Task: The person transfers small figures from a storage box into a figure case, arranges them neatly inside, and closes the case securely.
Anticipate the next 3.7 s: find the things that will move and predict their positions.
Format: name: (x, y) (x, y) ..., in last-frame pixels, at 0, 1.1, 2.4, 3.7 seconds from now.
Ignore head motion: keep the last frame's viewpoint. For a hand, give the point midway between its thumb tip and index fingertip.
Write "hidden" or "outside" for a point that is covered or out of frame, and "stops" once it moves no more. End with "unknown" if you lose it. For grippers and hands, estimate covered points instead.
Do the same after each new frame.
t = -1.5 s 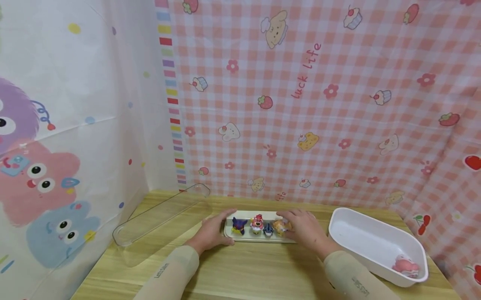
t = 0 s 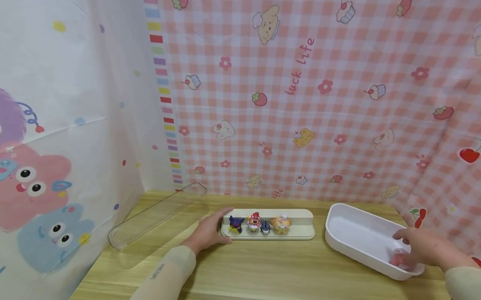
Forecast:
small pink figure: (402, 259) hidden (322, 217) (299, 224)

